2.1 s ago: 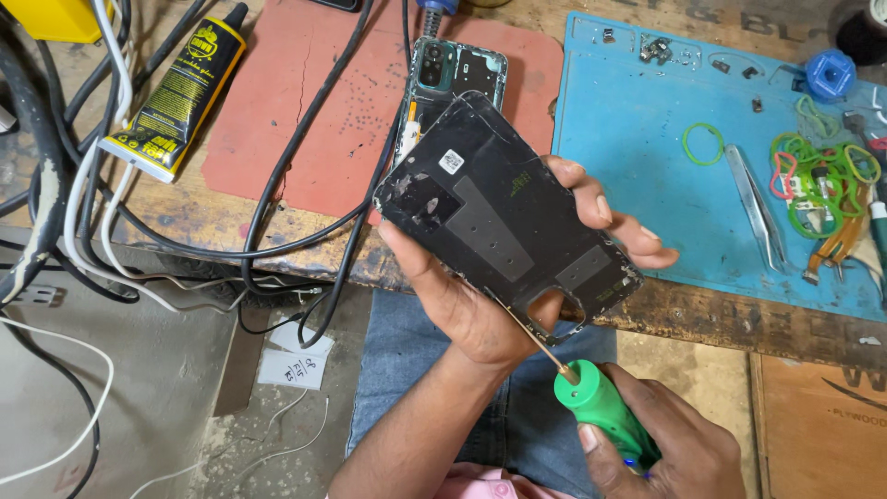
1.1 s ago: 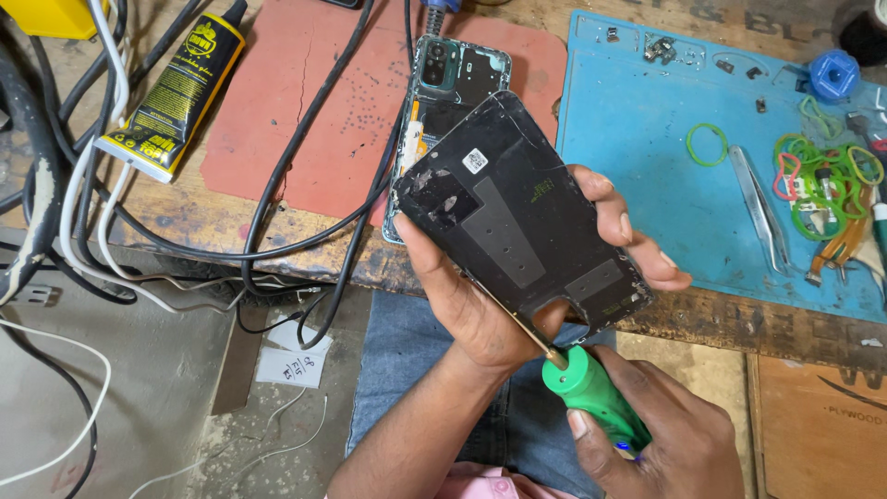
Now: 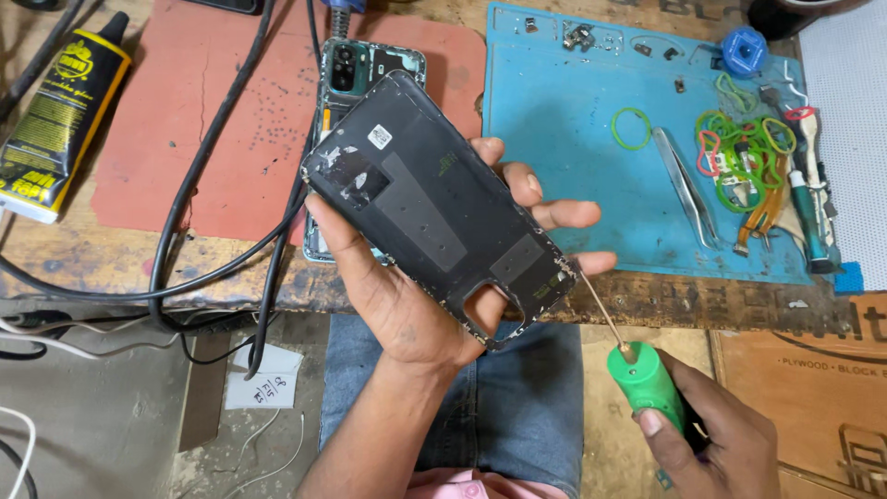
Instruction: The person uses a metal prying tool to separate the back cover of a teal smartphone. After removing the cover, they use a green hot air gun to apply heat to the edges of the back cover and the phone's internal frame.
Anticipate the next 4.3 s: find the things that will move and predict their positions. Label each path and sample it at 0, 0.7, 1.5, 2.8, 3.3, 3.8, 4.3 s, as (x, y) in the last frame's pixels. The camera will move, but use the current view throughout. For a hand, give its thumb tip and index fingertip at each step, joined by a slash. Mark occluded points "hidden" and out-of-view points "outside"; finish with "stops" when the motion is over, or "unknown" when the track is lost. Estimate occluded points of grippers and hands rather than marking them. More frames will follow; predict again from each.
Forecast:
teal phone back cover: (438, 211) (166, 173) (127, 84) stops
opened smartphone with exposed battery: (358, 118) (358, 118) (365, 152) (356, 185) (360, 183) (364, 183) (398, 166)
green handheld tool with metal rod: (649, 394) (698, 402) (671, 366) (603, 410) (607, 404) (609, 398) (581, 379)
left hand: (302, 219)/(492, 169) (144, 321)/(250, 146) (420, 180)/(293, 89) (196, 238)/(398, 158) (203, 238)/(414, 166) (224, 217)/(423, 172) (286, 135)/(463, 102)
right hand: (643, 407)/(654, 347) (694, 410)/(709, 355) (704, 365)/(680, 291) (595, 430)/(607, 369) (596, 423)/(616, 360) (610, 417)/(618, 356) (580, 389)/(589, 323)

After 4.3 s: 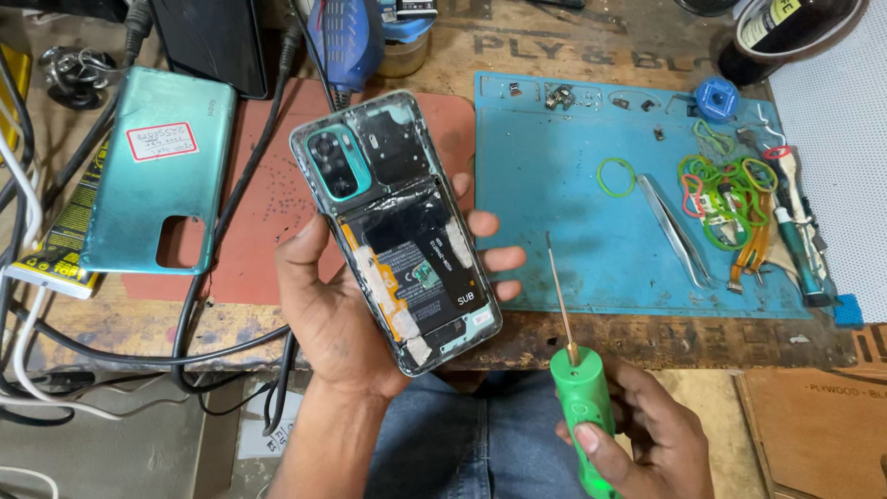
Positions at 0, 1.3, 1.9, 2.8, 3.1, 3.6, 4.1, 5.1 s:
opened smartphone with exposed battery: (396, 233) (401, 243) (426, 257) (393, 231) (388, 227) (389, 229) (392, 232) (402, 232)
green handheld tool with metal rod: (586, 413) (626, 457) (575, 349) (596, 447) (595, 450) (595, 450) (592, 445) (587, 423)
left hand: (300, 212)/(451, 172) (280, 210)/(470, 184) (317, 207)/(501, 231) (276, 213)/(459, 174) (267, 206)/(455, 182) (269, 219)/(453, 177) (276, 220)/(449, 171) (286, 217)/(463, 177)
right hand: (585, 424)/(590, 357) (580, 478)/(575, 398) (525, 348)/(543, 307) (598, 474)/(600, 404) (600, 481)/(594, 402) (601, 481)/(593, 408) (597, 472)/(594, 400) (591, 448)/(588, 376)

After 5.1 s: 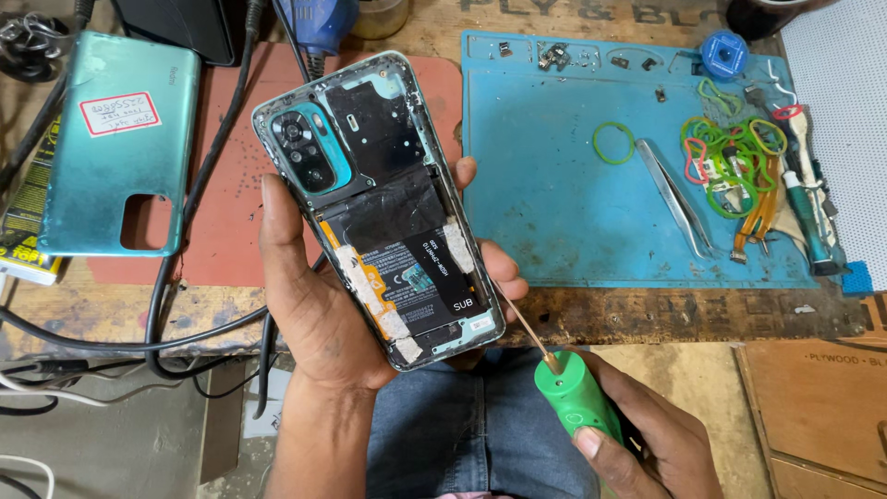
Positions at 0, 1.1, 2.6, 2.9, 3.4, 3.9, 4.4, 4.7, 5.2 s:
opened smartphone with exposed battery: (378, 211) (385, 215) (385, 221) (387, 222) (393, 229) (390, 227) (393, 245) (402, 249) (398, 255)
green handheld tool with metal rod: (581, 403) (569, 401) (560, 386) (556, 382) stops
left hand: (248, 197)/(443, 147) (257, 197)/(442, 150) (249, 197)/(471, 169) (254, 198)/(471, 170) (262, 198)/(480, 183) (265, 195)/(478, 188) (271, 205)/(479, 204) (276, 199)/(486, 216) (274, 209)/(483, 209)
right hand: (584, 429)/(583, 356) (576, 427)/(574, 352) (564, 406)/(561, 334) (563, 403)/(559, 333) (563, 399)/(560, 329) (558, 395)/(553, 326) (557, 397)/(550, 324) (558, 403)/(551, 325) (564, 405)/(562, 334)

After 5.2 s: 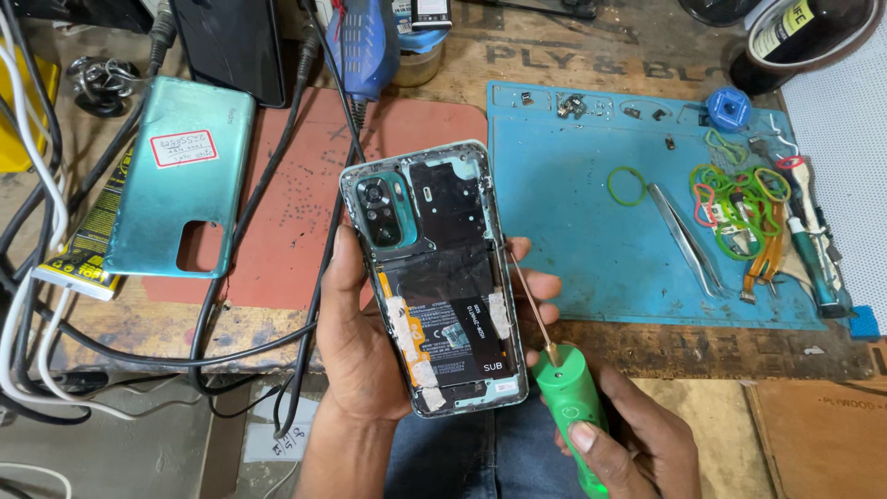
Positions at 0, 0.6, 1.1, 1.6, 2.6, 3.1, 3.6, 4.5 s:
opened smartphone with exposed battery: (435, 277) (440, 289) (449, 297) (449, 330) (414, 352) (401, 359) (422, 364) (427, 371)
green handheld tool with metal rod: (572, 405) (583, 410) (588, 404) (593, 412) (591, 418) (614, 412) (677, 410) (667, 415)
left hand: (330, 233)/(512, 239) (342, 235)/(514, 235) (352, 236)/(507, 228) (369, 245)/(493, 237) (356, 244)/(492, 206) (359, 246)/(511, 230) (400, 252)/(528, 244) (413, 265)/(551, 266)
right hand: (581, 428)/(578, 360) (590, 435)/(589, 360) (596, 426)/(587, 357) (596, 438)/(594, 364) (598, 443)/(591, 366) (619, 441)/(617, 364) (667, 432)/(684, 357) (664, 441)/(674, 362)

